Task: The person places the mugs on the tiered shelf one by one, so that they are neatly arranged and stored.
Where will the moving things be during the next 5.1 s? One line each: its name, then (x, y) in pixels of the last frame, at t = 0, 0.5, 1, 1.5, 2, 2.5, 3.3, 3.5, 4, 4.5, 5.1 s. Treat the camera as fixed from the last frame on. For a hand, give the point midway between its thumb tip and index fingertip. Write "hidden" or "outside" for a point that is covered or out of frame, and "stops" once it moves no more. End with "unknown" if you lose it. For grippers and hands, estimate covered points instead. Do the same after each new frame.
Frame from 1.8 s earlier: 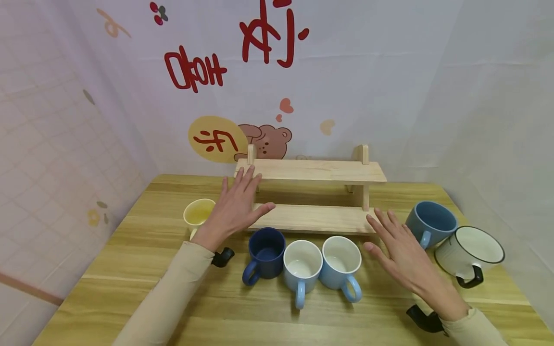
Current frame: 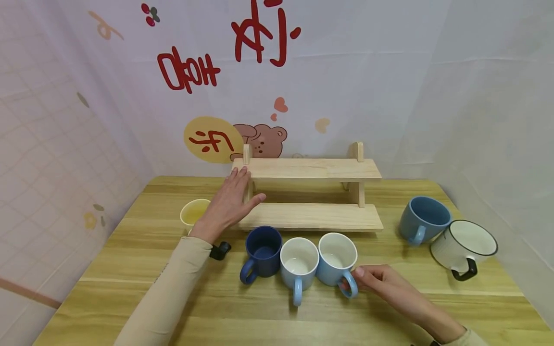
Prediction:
light blue mug: (337, 261) (336, 259) (340, 250) (350, 223) (358, 198) (361, 173) (358, 153) (356, 152) (351, 152) stops
right hand: (351, 279) (348, 287) (362, 269) (372, 249) (380, 226) (377, 198) (366, 166) (362, 164) (355, 161) (352, 162) (356, 166)

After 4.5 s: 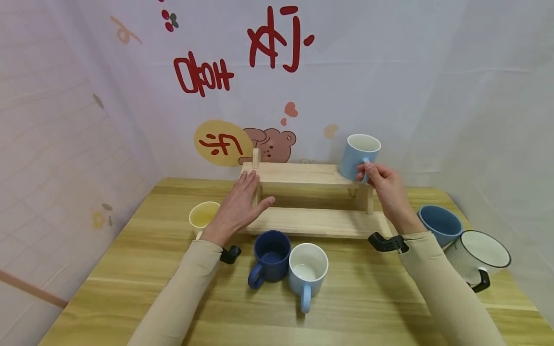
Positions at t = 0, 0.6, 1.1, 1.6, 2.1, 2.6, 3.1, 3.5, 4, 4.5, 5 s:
light blue mug: (308, 272) (308, 272) (308, 272) (308, 272) (308, 272) (308, 272) (308, 272) (309, 271) (313, 267) (318, 260) (324, 239)
right hand: (362, 167) (366, 171) (374, 184) (369, 216) (353, 258) (331, 292) (315, 305) (307, 312) (326, 299) (338, 286) (343, 266)

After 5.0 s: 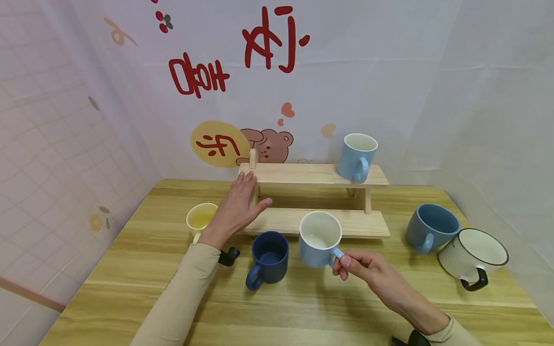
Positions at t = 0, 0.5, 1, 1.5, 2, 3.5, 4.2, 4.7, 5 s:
light blue mug: (320, 240) (320, 220) (322, 196) (325, 173) (327, 163) (324, 157) stops
right hand: (340, 268) (341, 250) (339, 223) (337, 195) (332, 178) (322, 165) (336, 170) (353, 199) (359, 216)

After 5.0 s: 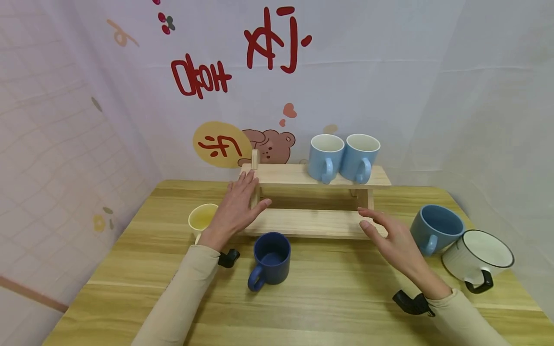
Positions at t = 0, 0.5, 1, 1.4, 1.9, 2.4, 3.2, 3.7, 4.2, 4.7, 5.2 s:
pale yellow mug: (202, 220) (202, 220) (202, 220) (202, 220) (202, 220) (202, 220) (205, 229) (207, 225) (208, 207) (230, 187) (257, 166)
left hand: (262, 190) (245, 196) (212, 213) (189, 226) (180, 237) (191, 243) (205, 243) (199, 244) (205, 231) (227, 211) (258, 185)
right hand: (362, 217) (368, 232) (366, 238) stops

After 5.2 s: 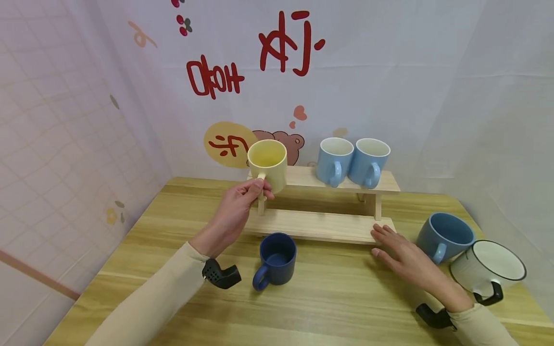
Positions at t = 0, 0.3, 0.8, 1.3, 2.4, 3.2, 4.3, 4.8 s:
pale yellow mug: (267, 166) (280, 159) (296, 157) stops
left hand: (266, 186) (282, 174) (299, 169) (303, 166) (279, 167) (251, 218) (258, 273) (265, 277)

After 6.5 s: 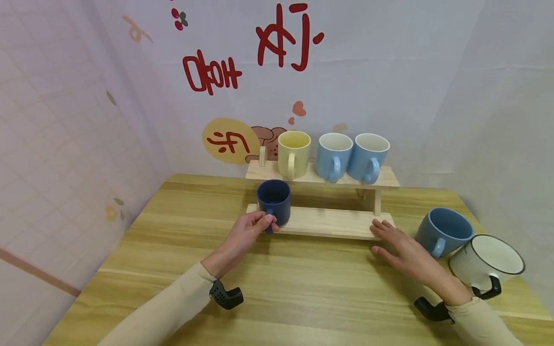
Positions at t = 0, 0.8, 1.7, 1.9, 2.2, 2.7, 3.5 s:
left hand: (273, 221) (280, 223) (256, 222) (256, 220) stops
right hand: (373, 240) (373, 241) (372, 241) (373, 240) (373, 240) (405, 235) (445, 252)

